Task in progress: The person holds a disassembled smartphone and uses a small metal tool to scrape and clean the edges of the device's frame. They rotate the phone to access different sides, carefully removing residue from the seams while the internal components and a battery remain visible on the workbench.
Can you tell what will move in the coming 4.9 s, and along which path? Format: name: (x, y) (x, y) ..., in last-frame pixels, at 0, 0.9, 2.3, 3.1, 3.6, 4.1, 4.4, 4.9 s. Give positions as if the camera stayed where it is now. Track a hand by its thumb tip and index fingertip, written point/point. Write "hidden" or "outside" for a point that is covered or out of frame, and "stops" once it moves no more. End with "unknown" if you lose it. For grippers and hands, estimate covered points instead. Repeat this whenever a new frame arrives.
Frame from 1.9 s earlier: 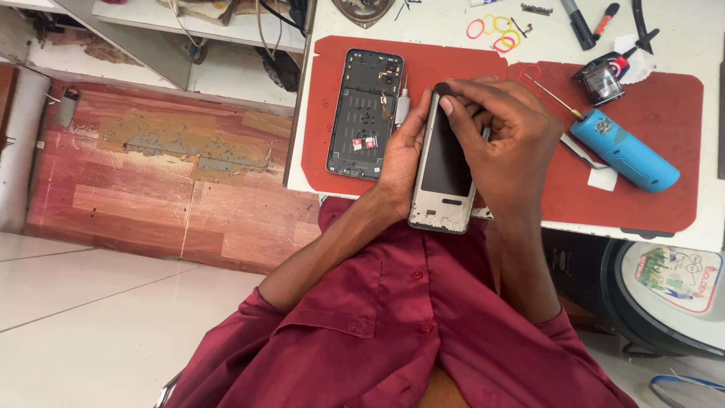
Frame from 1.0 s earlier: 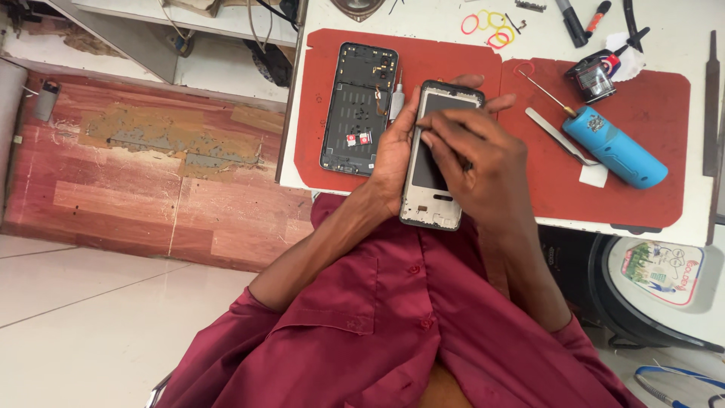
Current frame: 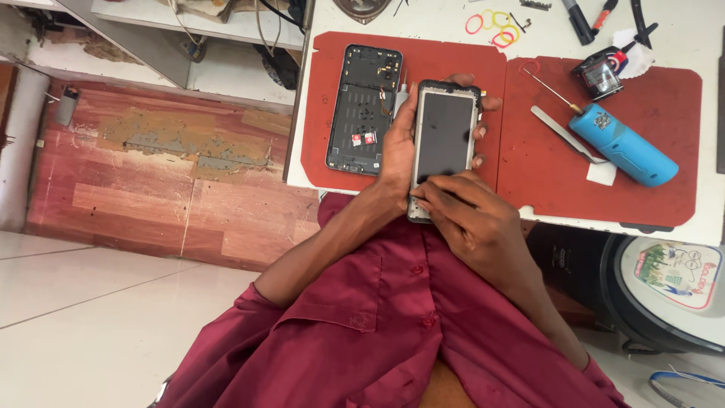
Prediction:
small dark metal scraper blade: (415, 193) (420, 207) (420, 188) (415, 204) (414, 212) (419, 207) (420, 200) (419, 200)
right hand: (426, 205)/(423, 188) (428, 221)/(423, 202) (425, 201)/(427, 180) (422, 213)/(419, 195) (422, 221)/(419, 204) (425, 212)/(422, 196) stops

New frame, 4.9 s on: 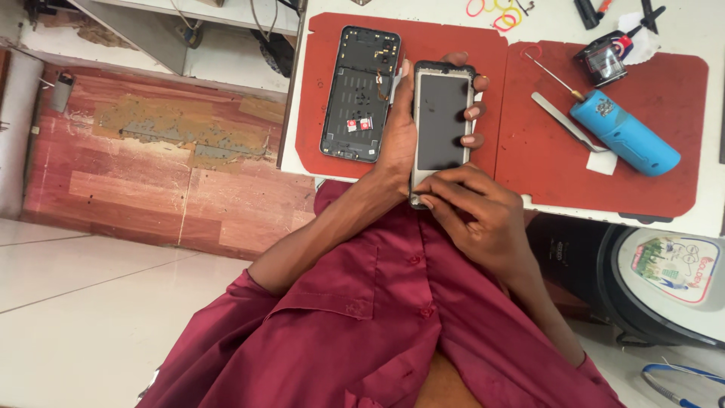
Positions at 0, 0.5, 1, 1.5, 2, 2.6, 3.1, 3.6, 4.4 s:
silver and black smartphone frame: (442, 135) (440, 133) (440, 134) (440, 134) (442, 134) (453, 150) (449, 141) (459, 145) (451, 131)
small dark metal scraper blade: (418, 192) (417, 181) (415, 179) (413, 199) (419, 203) (427, 218) (541, 184) (676, 143) hidden
left hand: (403, 62)/(465, 58) (402, 62)/(461, 56) (401, 63)/(460, 57) (404, 64)/(458, 60) (403, 64)/(460, 60) (418, 79)/(473, 77) (416, 66)/(477, 59) (413, 62)/(487, 43) (410, 62)/(479, 45)
right hand: (423, 200)/(422, 184) (421, 190)/(423, 169) (419, 189)/(422, 170) (420, 211)/(417, 195) (426, 211)/(423, 195) (426, 229)/(433, 211) (531, 170)/(519, 180) (648, 111)/(646, 122) (578, 61)/(552, 56)

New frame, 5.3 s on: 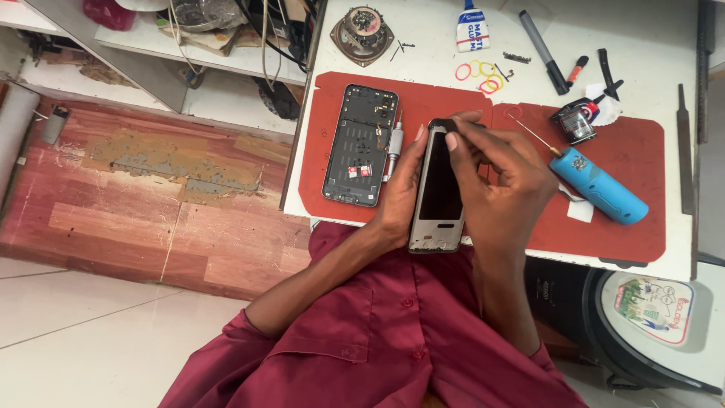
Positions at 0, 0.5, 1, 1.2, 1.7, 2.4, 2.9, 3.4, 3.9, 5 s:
small dark metal scraper blade: (449, 126) (451, 128) (444, 129) (441, 129) (430, 160) (415, 195) (423, 189) (449, 174) (498, 169) (446, 176)
left hand: (418, 131)/(471, 120) (419, 129)/(472, 123) (419, 131)/(470, 124) (419, 129)/(472, 123) (417, 128)/(469, 122) (414, 127)/(463, 135) (419, 129)/(465, 128) (427, 135)/(474, 130) (420, 178)/(459, 119) (414, 158)/(450, 129)
right hand: (453, 140)/(465, 121) (454, 139)/(465, 124) (448, 141)/(458, 126) (445, 140)/(455, 127) (430, 170)/(437, 152) (419, 206)/(419, 191) (426, 200)/(432, 179) (451, 182)/(459, 168) (498, 179)/(502, 170) (445, 186)/(459, 169)

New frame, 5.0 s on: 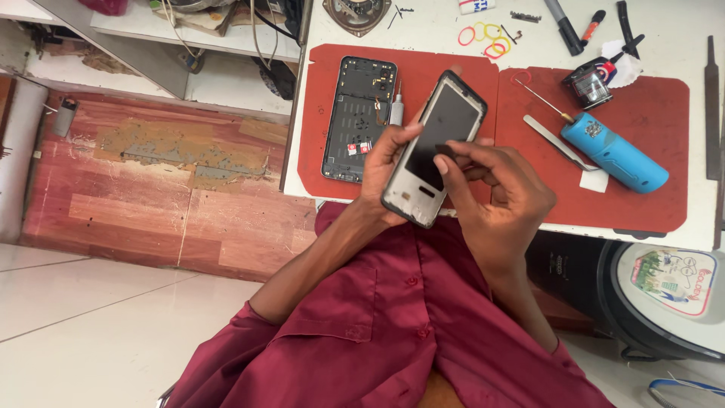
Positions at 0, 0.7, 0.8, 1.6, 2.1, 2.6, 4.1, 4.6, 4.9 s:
small dark metal scraper blade: (443, 150) (428, 126) (428, 126) (424, 131) (422, 135) (407, 152) (392, 175) (392, 193) (392, 183)
left hand: (411, 132)/(449, 100) (406, 121)/(446, 127) (406, 122)/(444, 127) (409, 122)/(437, 129) (408, 124)/(440, 126) (405, 127)/(446, 116) (401, 115)/(447, 101) (403, 115)/(444, 87) (404, 116)/(445, 89)
right hand: (443, 160)/(457, 142) (431, 140)/(440, 121) (430, 141)/(440, 122) (430, 145)/(438, 127) (426, 146)/(434, 128) (409, 163)/(416, 144) (398, 185)/(401, 167) (401, 196)/(393, 183) (402, 186)/(399, 171)

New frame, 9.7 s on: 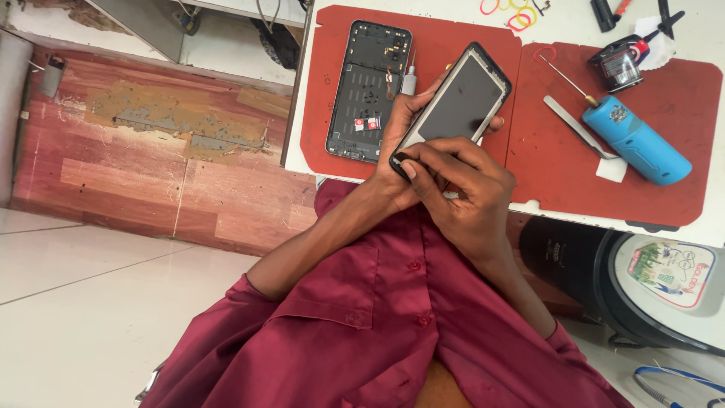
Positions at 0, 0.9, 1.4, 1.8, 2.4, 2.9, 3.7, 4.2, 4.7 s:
silver and black smartphone frame: (451, 117) (450, 116) (450, 116) (449, 121) (456, 125) (487, 138) (510, 138) (507, 139) (506, 144)
small dark metal scraper blade: (401, 156) (396, 161) (397, 158) (394, 161) (424, 153) (526, 92) (511, 99) (466, 105) (458, 119)
left hand: (424, 93)/(462, 64) (425, 92)/(463, 65) (424, 90)/(466, 71) (426, 89)/(471, 85) (435, 98)/(474, 81) (434, 92)/(505, 98) (510, 191)/(492, 93) (497, 178)/(485, 89) (496, 183)/(482, 114)
right hand: (406, 167)/(410, 148) (402, 170)/(404, 150) (403, 167)/(407, 149) (407, 166)/(403, 153) (443, 146)/(430, 136) (524, 90)/(531, 89) (518, 110)/(534, 93) (471, 118)/(484, 98) (462, 124)/(474, 109)

